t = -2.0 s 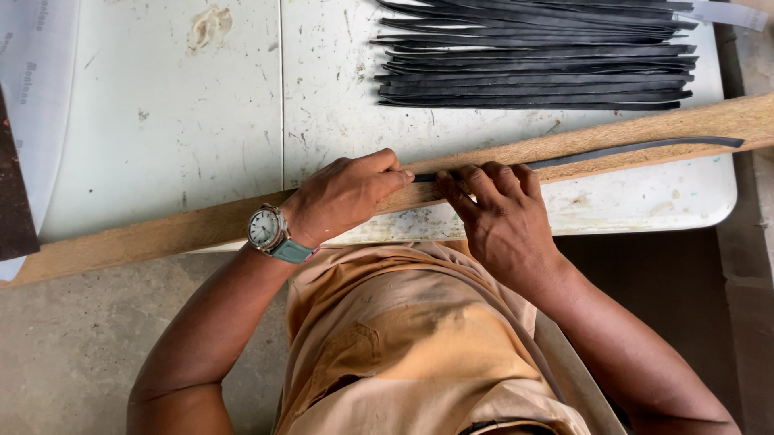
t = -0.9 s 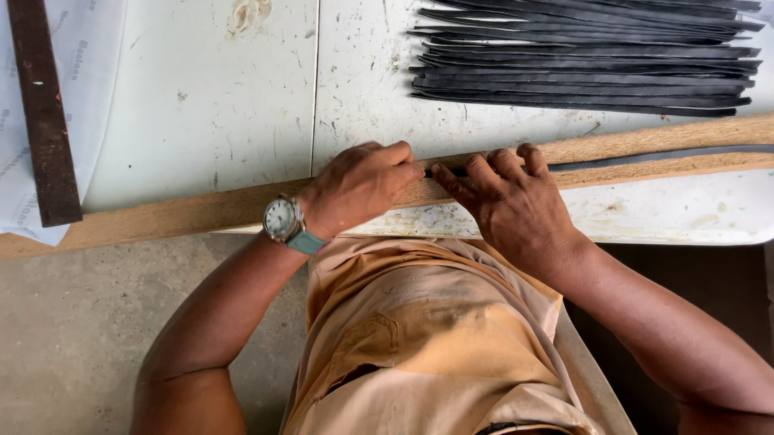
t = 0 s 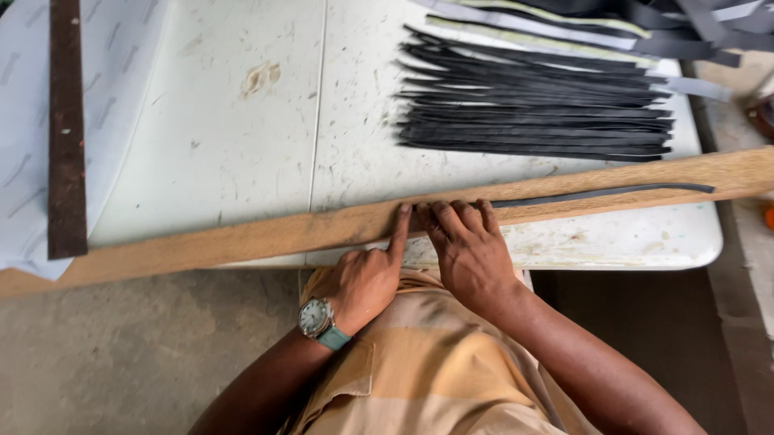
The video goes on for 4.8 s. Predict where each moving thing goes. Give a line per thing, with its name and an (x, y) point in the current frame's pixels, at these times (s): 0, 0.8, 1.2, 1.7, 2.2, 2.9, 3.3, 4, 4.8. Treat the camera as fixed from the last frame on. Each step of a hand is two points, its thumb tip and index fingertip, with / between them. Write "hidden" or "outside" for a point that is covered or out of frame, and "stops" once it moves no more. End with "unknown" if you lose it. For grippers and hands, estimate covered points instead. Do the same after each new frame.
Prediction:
thin black folded strip: (562, 197) (559, 198) (556, 189) (545, 196) (539, 184) (517, 107) hidden hidden hidden
black strip with pale glued underside: hidden outside outside outside outside outside outside outside (318, 67)
left hand: (385, 263)/(398, 205) (388, 268)/(397, 206) (390, 271)/(394, 205) (404, 237)/(406, 212) (397, 217)/(392, 215) (388, 111)/(386, 117) (367, 90)/(369, 89) (378, 11)/(378, 13) (350, 46)/(339, 78)
right hand: (441, 240)/(426, 206) (565, 251)/(561, 192) (663, 219)/(679, 162) (706, 192)/(710, 165) (704, 181)/(701, 173) (639, 124)/(654, 111) (656, 127)/(666, 114) (603, 151)/(619, 128) (557, 129)/(563, 110)

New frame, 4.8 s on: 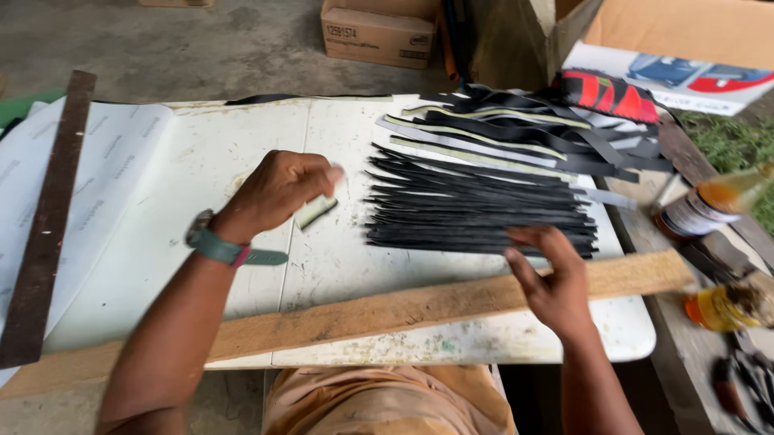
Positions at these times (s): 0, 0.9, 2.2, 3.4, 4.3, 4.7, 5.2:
black strip with pale glued underside: (317, 211) (479, 304) (495, 284) (458, 299) (411, 301) (490, 290) (475, 293)
left hand: (339, 178)/(327, 199) (338, 323)/(343, 317) (543, 299)/(546, 294) (509, 301)/(512, 302) (482, 304)/(481, 304) (452, 307)/(459, 303) (437, 310)/(444, 305)
right hand: (508, 250)/(512, 235) (559, 297)/(554, 291) (568, 292)/(565, 285) (573, 332)/(549, 289) (535, 332)/(509, 291) (522, 333)/(497, 291) (508, 335)/(484, 294)

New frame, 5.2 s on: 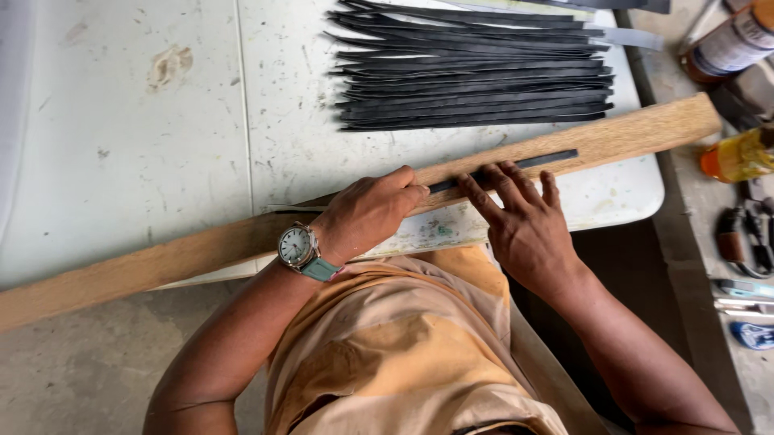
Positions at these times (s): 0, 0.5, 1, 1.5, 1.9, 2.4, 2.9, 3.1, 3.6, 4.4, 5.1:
black strip with pale glued underside: (438, 186) (418, 192) (416, 191) (420, 195) (458, 181) (433, 187) (551, 147) (528, 158) (518, 159) (513, 161) (530, 157)
left hand: (410, 202)/(418, 194) (387, 211)/(396, 204) (371, 214)/(378, 211) (380, 207)/(391, 197) (421, 185)/(433, 175) (398, 185)/(410, 175) (498, 176)/(506, 167) (492, 182)/(502, 169) (491, 176)/(499, 171) (464, 190)/(462, 184) (429, 198)/(432, 193)
right hand: (495, 218)/(466, 175) (458, 225)/(431, 183) (445, 224)/(408, 195) (561, 167)/(558, 163) (576, 187)/(574, 149) (524, 216)/(505, 194) (529, 203)/(525, 164) (563, 185)/(563, 147) (544, 194)/(534, 152) (512, 215)/(494, 169) (490, 216)/(466, 175)

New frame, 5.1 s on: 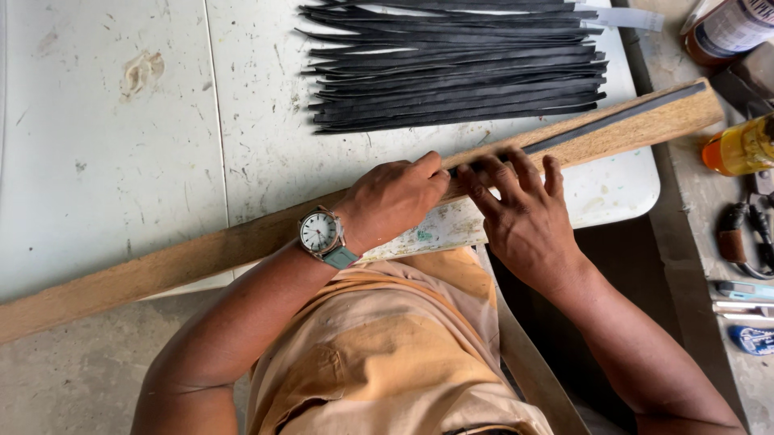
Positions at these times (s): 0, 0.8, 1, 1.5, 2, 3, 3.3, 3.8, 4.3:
black strip with pale glued underside: (532, 147) (542, 150) (541, 148) (544, 145) (540, 149) (465, 157) (457, 163) (451, 164) (446, 151)
left hand: (427, 191)/(430, 186) (393, 191)/(409, 186) (386, 196)/(394, 188) (376, 193)/(370, 203) (386, 191)/(383, 186) (295, 245)/(290, 191) (288, 251)/(288, 195) (285, 259)/(286, 200) (303, 260)/(287, 195)
right hand: (491, 210)/(464, 167) (458, 215)/(432, 177) (455, 213)/(424, 181) (439, 203)/(408, 178) (432, 212)/(402, 186) (331, 227)/(308, 189) (361, 221)/(337, 181) (459, 207)/(440, 159) (581, 152)/(567, 108)

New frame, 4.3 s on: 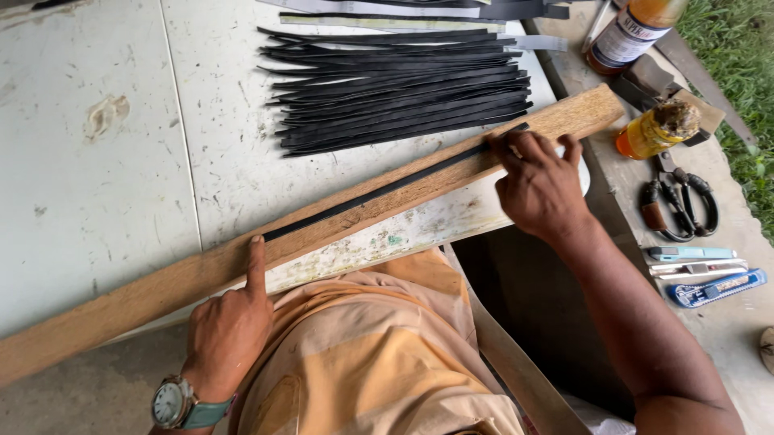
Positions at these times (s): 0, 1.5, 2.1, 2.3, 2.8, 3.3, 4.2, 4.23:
black strip with pale glued underside: (397, 184) (411, 91) hidden hidden hidden hidden hidden hidden
black strip with pale glued underside: hidden outside outside outside outside outside (295, 192) (301, 193)
left hand: (269, 301)/(249, 237) (289, 118)/(291, 129) (255, 77)/(258, 63) (264, 41)/(262, 23) outside outside (256, 123)/(223, 31) (254, 121)/(229, 48)
right hand: (510, 174)/(493, 139) (541, 89)/(537, 83) (564, 113)/(558, 91) (554, 109)/(551, 89) (442, 108)/(427, 82) (371, 110)/(354, 75) (295, 124)/(264, 64) (303, 130)/(271, 68)

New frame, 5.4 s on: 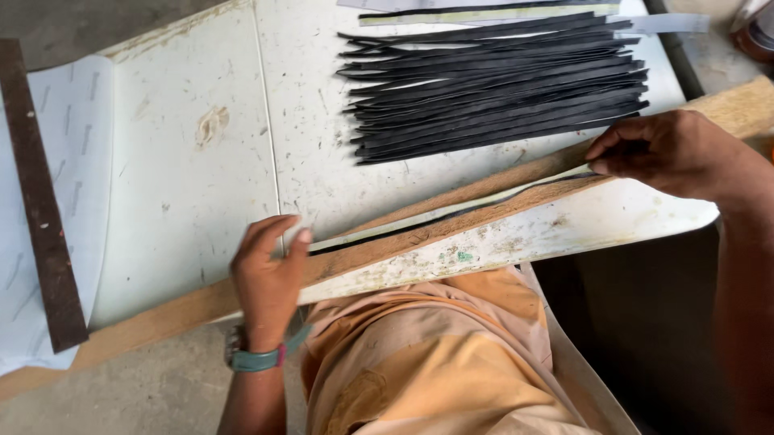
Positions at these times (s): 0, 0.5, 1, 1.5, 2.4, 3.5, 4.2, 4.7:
black strip with pale glued underside: (450, 213) (436, 200) (434, 192) (435, 186) (443, 187) (468, 202) (412, 170) (402, 168)
left hand: (309, 230)/(299, 214) (568, 178)/(574, 174) (547, 184)/(563, 182) (541, 183)/(548, 190) (528, 189)/(529, 190) (474, 230)/(470, 188) (519, 193)/(519, 194) (485, 204)/(489, 205)
right hand: (602, 166)/(596, 156) (600, 167)/(597, 156) (596, 183)/(586, 167) (630, 165)/(610, 149) (610, 217)/(586, 175) (595, 220)/(555, 177) (576, 220)/(544, 186) (562, 220)/(529, 186)

